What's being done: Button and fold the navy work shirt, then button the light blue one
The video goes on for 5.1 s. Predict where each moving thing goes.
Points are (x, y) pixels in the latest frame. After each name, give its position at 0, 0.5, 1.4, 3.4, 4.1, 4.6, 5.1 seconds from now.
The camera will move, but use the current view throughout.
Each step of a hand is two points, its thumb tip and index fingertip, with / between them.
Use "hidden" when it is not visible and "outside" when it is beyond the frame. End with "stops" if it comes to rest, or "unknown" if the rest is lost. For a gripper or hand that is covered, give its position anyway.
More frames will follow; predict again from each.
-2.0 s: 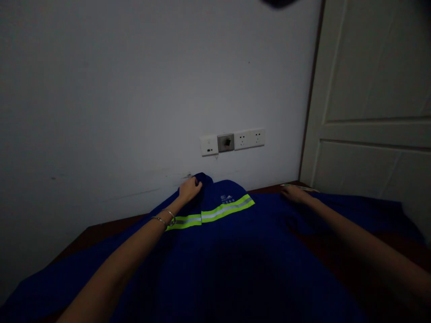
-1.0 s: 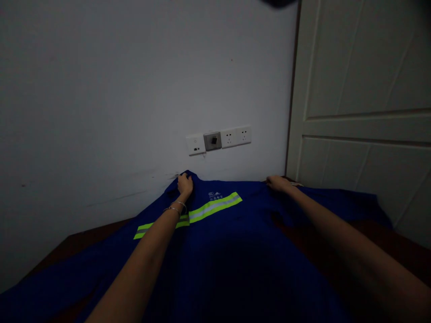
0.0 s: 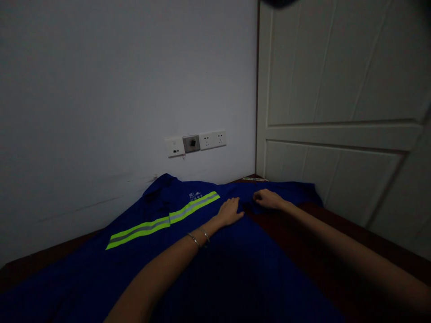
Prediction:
navy work shirt with reflective stripe: (185, 251) (186, 247) (185, 247) (177, 255) (181, 256) (179, 256) (175, 255)
left hand: (244, 213)/(241, 200) (238, 211)/(242, 210) (238, 212)/(234, 204) (65, 250)/(58, 257) (124, 222)/(122, 224) (121, 215)/(122, 214) (150, 204)/(150, 196)
right hand: (259, 200)/(255, 200) (297, 202)/(287, 199) (300, 195)/(297, 196) (230, 189)/(231, 190) (217, 189)/(218, 190) (217, 185)/(217, 186) (180, 192)/(180, 184)

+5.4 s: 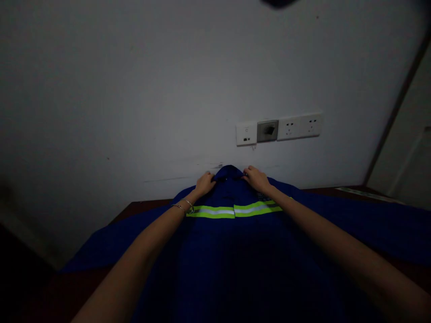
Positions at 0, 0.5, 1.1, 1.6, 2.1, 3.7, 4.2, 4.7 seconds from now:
navy work shirt with reflective stripe: (236, 247) (236, 245) (237, 251) (244, 280) (244, 294) (223, 244) (226, 242) (228, 240)
left hand: (215, 181)/(214, 179) (215, 171)/(213, 174) (211, 187)/(207, 180) (174, 229)/(167, 234) (162, 242)/(157, 256) (52, 282)/(46, 293) unknown
right hand: (243, 177)/(245, 174) (248, 165)/(250, 165) (269, 179)/(266, 174) (334, 244)/(336, 240) (346, 254)/(335, 247) (177, 278)/(174, 284) stops

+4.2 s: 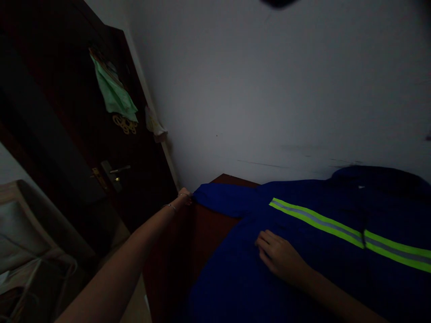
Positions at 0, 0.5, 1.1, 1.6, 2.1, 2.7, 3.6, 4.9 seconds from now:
navy work shirt with reflective stripe: (325, 259) (329, 260) (327, 260) (326, 259) (326, 258) (325, 257) (356, 275) (378, 285)
right hand: (264, 249)/(257, 249) (263, 248)/(258, 249) (223, 196)/(226, 177) (231, 187)/(227, 185) (247, 203)/(246, 196) (253, 200)/(253, 191) (279, 180)/(276, 178) (299, 203)/(291, 199)

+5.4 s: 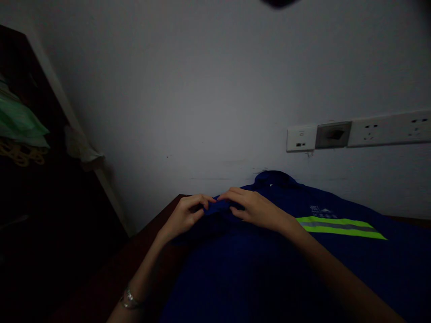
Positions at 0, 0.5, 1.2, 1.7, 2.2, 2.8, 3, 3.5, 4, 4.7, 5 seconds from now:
left hand: (208, 209)/(207, 212) (207, 208)/(207, 207) (212, 215)/(216, 219) (211, 210)/(216, 209) (215, 215)/(209, 208) (215, 227)/(210, 223) (219, 219)/(220, 202) (213, 208)/(213, 204) (215, 214)/(216, 213) (211, 200)/(211, 207) (206, 195)/(204, 206)
right hand: (233, 210)/(218, 201) (229, 205)/(224, 206) (223, 202)/(222, 202) (228, 205)/(224, 205) (234, 203)/(232, 203) (243, 206)/(238, 206) (236, 207)/(231, 206) (230, 215)/(226, 204) (225, 220)/(219, 209) (216, 209)/(216, 205) (215, 210)/(218, 210)

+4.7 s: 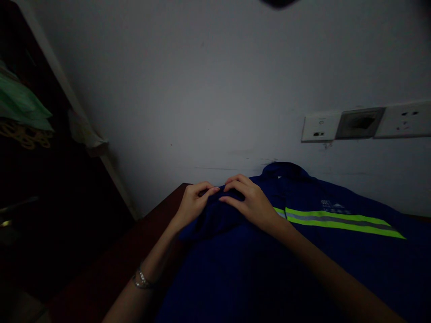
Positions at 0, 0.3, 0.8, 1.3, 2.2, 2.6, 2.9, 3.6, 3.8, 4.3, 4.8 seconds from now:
navy work shirt with reflective stripe: (285, 256) (286, 256) (285, 258) (285, 264) (283, 278) (284, 278) (285, 278) (278, 273) stops
left hand: (217, 190)/(217, 196) (212, 184)/(209, 195) (210, 184)/(212, 192) (215, 189)/(219, 191) (207, 186)/(211, 188) (210, 184)/(213, 186) (208, 188)/(213, 177) (205, 198)/(208, 199) (205, 195)/(207, 196) (209, 192)/(206, 192) (206, 198)/(207, 196)
right hand: (223, 199)/(223, 194) (222, 199)/(225, 200) (222, 194)/(221, 193) (225, 190)/(221, 191) (221, 193)/(217, 195) (217, 195)/(220, 182) (216, 196)/(217, 189) (211, 204)/(208, 196) (212, 201)/(210, 198) (214, 197)/(215, 199) (221, 194)/(218, 195)

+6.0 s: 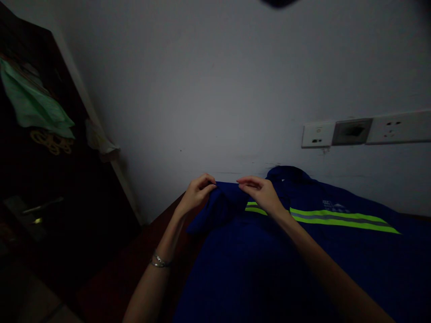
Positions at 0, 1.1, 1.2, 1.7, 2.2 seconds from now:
left hand: (216, 187)/(216, 187) (225, 201)/(225, 199) (225, 200)/(225, 198) stops
right hand: (239, 186)/(236, 184) (234, 194)/(230, 194) (235, 194)/(229, 197) (233, 197)/(228, 198) (231, 203)/(226, 196)

